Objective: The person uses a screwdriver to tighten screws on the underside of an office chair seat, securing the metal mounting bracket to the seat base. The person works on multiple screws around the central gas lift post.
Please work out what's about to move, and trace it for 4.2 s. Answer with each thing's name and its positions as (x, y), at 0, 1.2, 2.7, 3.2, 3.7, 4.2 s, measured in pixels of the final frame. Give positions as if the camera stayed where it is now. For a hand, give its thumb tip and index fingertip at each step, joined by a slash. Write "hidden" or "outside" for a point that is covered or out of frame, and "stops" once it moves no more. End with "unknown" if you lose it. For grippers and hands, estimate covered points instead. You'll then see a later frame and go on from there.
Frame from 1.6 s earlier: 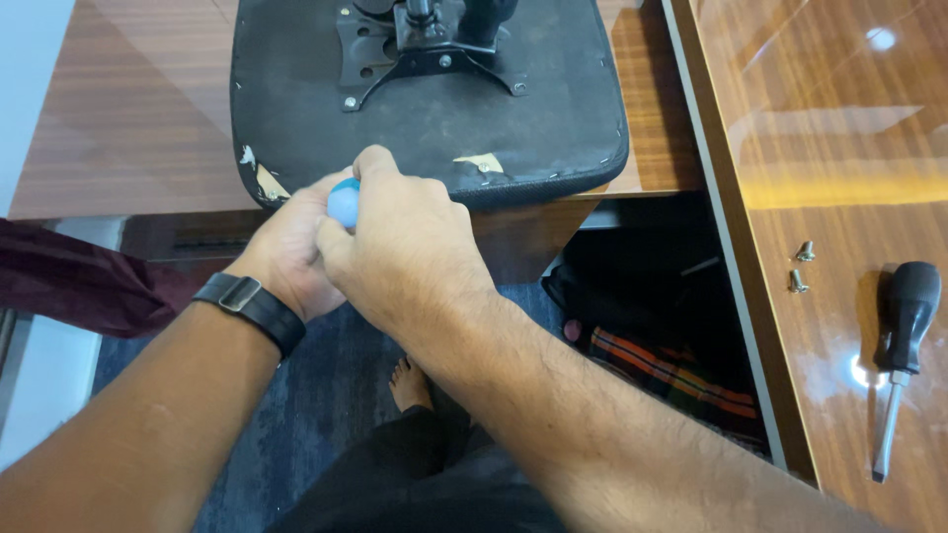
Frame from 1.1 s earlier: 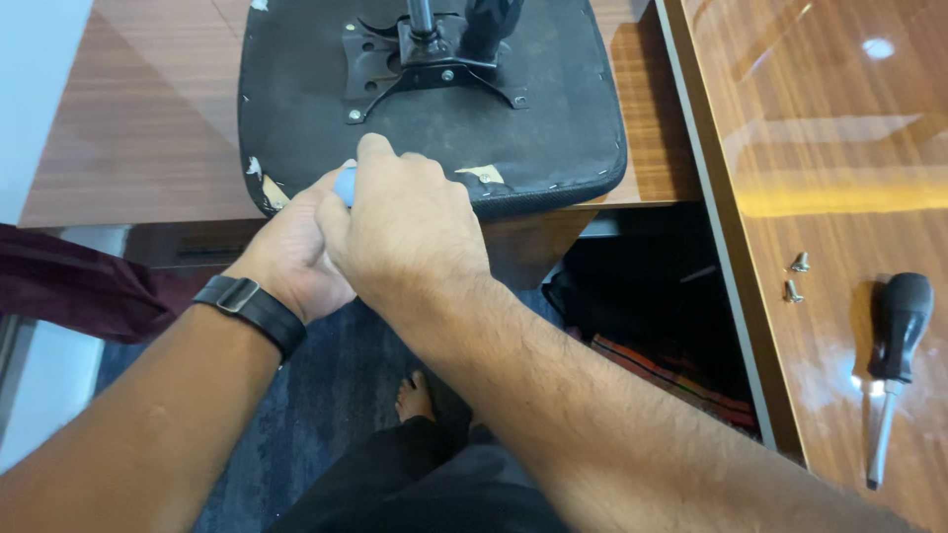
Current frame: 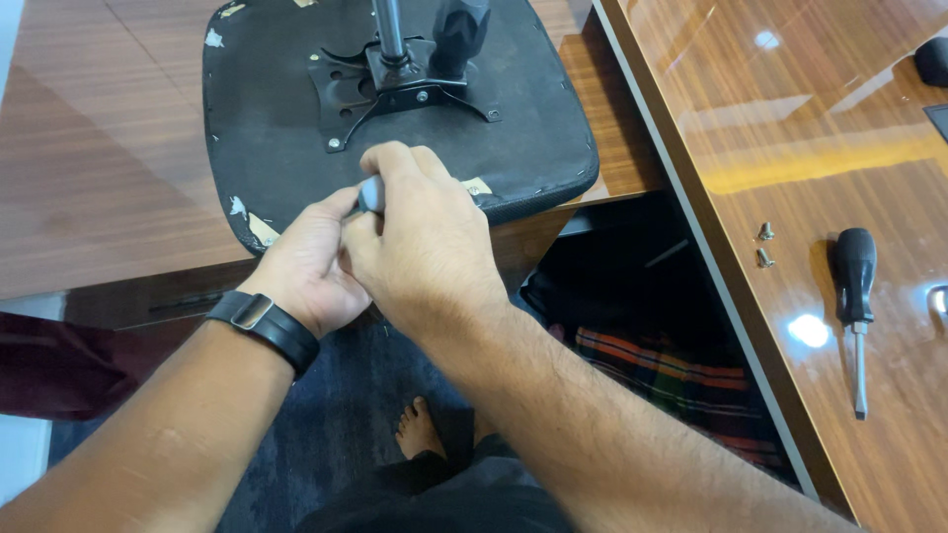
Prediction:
teal and grey screwdriver: (370, 195) (362, 203) (378, 185) (381, 171) (384, 163) (379, 171)
left hand: (364, 185)/(388, 194) (361, 182)/(385, 185) (353, 204)/(384, 190) (375, 199)/(394, 142) (385, 199)/(383, 152) (375, 193)/(384, 165)
right hand: (363, 212)/(372, 162) (332, 211)/(370, 175) (352, 199)/(380, 163) (359, 186)/(407, 162) (353, 180)/(386, 145) (358, 178)/(367, 140)

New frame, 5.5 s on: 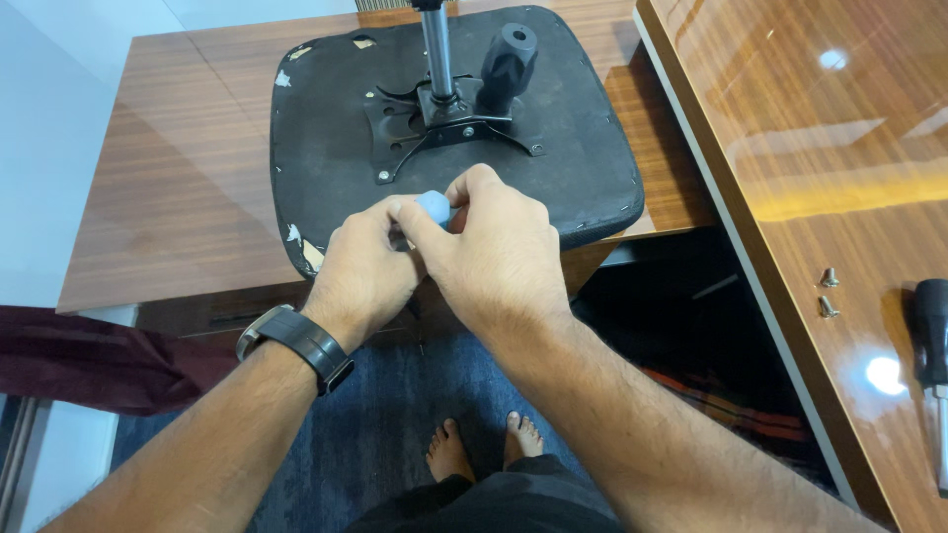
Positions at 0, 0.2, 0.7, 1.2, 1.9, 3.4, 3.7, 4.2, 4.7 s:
teal and grey screwdriver: (432, 209) (428, 209) (419, 163) (417, 143) (417, 148) (431, 146) (431, 137) (433, 137) (446, 130)
left hand: (435, 244)/(428, 211) (436, 236)/(435, 207) (424, 210)/(420, 191) (422, 192)/(409, 189) (420, 191)/(422, 171) (409, 290)/(403, 201) (408, 282)/(407, 200) (409, 285)/(411, 204) (411, 286)/(407, 213)
right hand: (402, 213)/(456, 215) (404, 216)/(443, 197) (401, 176)/(426, 154) (399, 150)/(424, 116) (402, 156)/(423, 125) (422, 102)/(444, 82) (419, 104)/(446, 69) (423, 96)/(451, 62) (443, 89)/(462, 67)

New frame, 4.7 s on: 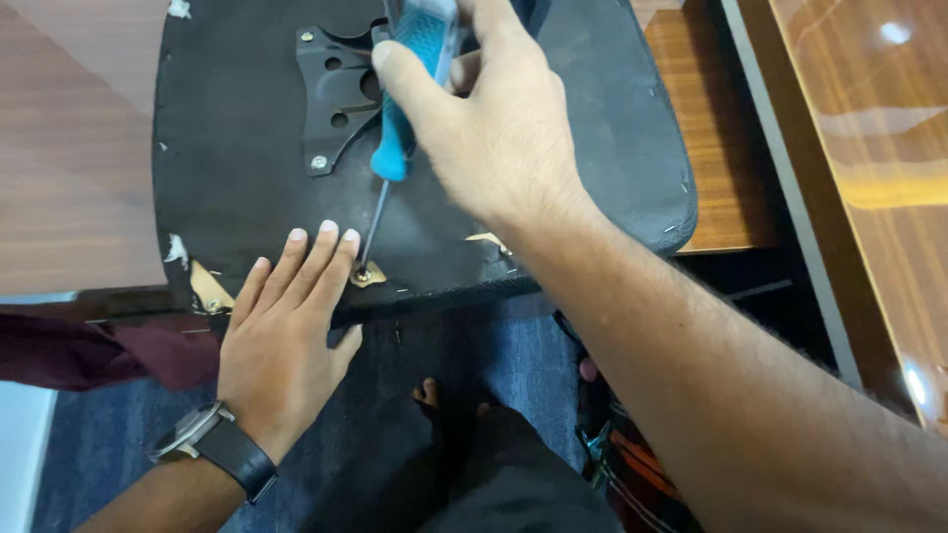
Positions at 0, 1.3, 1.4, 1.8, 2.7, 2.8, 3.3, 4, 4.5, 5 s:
teal and grey screwdriver: (397, 130) (368, 164) (374, 210) (385, 192) (325, 254) (323, 268) (337, 274) (347, 299) (353, 190) (303, 143)
left hand: (359, 328)/(352, 233) (377, 239)/(374, 219) (382, 236)/(376, 214) (390, 233)/(375, 211) (375, 262)/(353, 251) (372, 261)/(350, 250) (373, 241)/(360, 215) (368, 251)/(343, 232) (373, 217)/(354, 202) (368, 232)/(368, 200)

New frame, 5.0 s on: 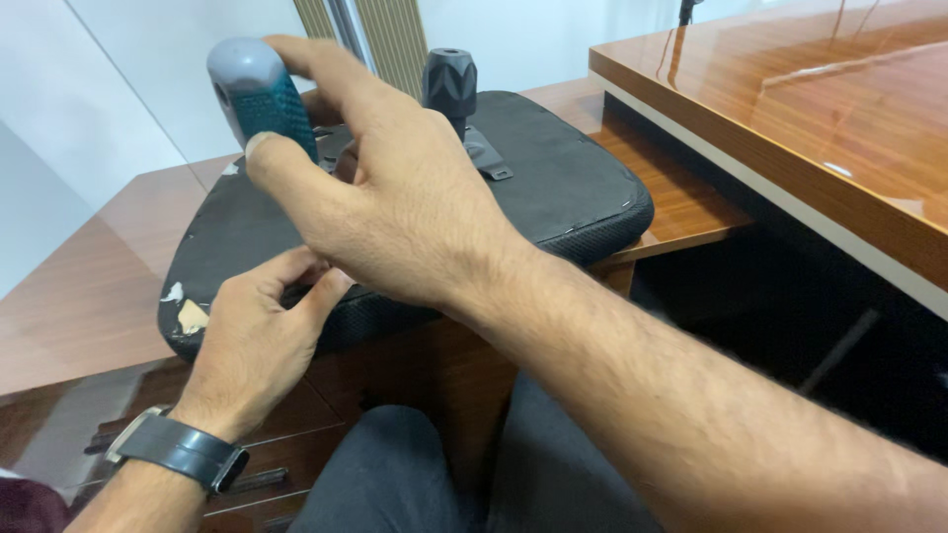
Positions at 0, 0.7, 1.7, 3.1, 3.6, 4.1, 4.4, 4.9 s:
teal and grey screwdriver: (275, 121) (241, 170) (314, 120) (327, 224) (370, 237) (371, 196) (358, 190) (339, 129)
left hand: (343, 273)/(349, 260) (310, 293)/(327, 306) (338, 261)/(335, 257) (339, 319)/(322, 279) (378, 351)/(353, 298) (368, 294)/(356, 258) (363, 304)/(351, 268) (340, 257)/(346, 258)
right hand: (266, 159)/(280, 49) (207, 236)/(269, 143) (274, 130)/(315, 89) (340, 178)/(321, 204) (362, 205)/(364, 214) (372, 162)/(366, 173) (354, 156)/(355, 166) (313, 185)/(328, 177)

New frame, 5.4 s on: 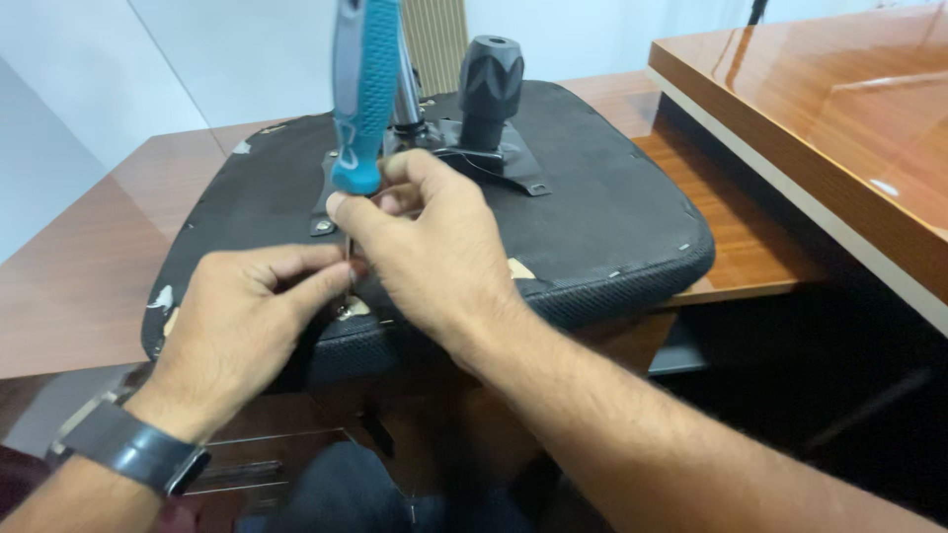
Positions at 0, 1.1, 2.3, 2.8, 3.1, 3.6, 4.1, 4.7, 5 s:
teal and grey screwdriver: (360, 126) (467, 274) (453, 266) (447, 275) (472, 272) (455, 275) (457, 275) (442, 278) (470, 267)
left hand: (352, 267)/(356, 253) (442, 189)/(451, 192) (439, 180)/(447, 204) (445, 196)/(459, 229) (451, 199)/(454, 227) (448, 196)/(464, 231) (437, 196)/(445, 248) (431, 187)/(454, 239) (450, 201)/(460, 246)
right hand: (330, 201)/(355, 193) (438, 291)/(485, 228) (460, 212)/(435, 234) (461, 218)/(438, 256) (455, 200)/(438, 241) (455, 203)/(432, 255) (465, 208)/(438, 252) (456, 224)/(442, 249) (474, 195)/(445, 235)

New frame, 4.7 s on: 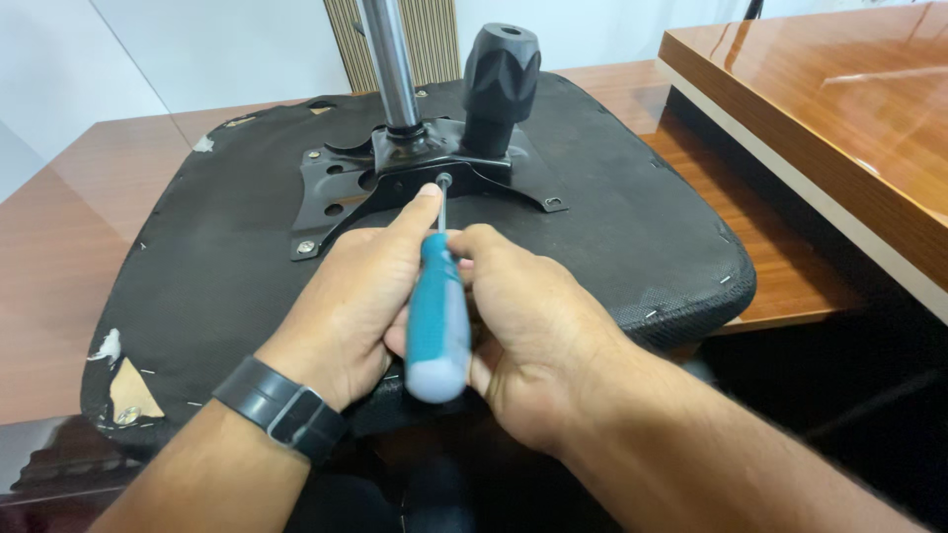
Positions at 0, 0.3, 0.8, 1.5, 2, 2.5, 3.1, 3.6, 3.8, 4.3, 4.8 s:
teal and grey screwdriver: (438, 301) (471, 288) (474, 286) (459, 272) (459, 243) (469, 260) (465, 253) (468, 263) (474, 269) (477, 279) (476, 269)
left hand: (426, 196)/(453, 255) (449, 213)/(461, 264) (450, 201)/(485, 276) (514, 327)/(431, 194) (494, 323)/(446, 195) (506, 324)/(461, 196) (494, 311)/(433, 200) (505, 325)/(439, 199) (513, 336)/(441, 200) (521, 364)/(438, 193) (517, 355)/(433, 189)
right hand: (455, 238)/(440, 268) (476, 205)/(443, 252) (465, 237)/(436, 248) (451, 212)/(429, 262) (467, 202)/(442, 230) (455, 192)/(441, 242) (467, 205)/(437, 238) (472, 216)/(441, 247) (466, 198)/(440, 240) (466, 207)/(437, 251) (468, 213)/(439, 250)

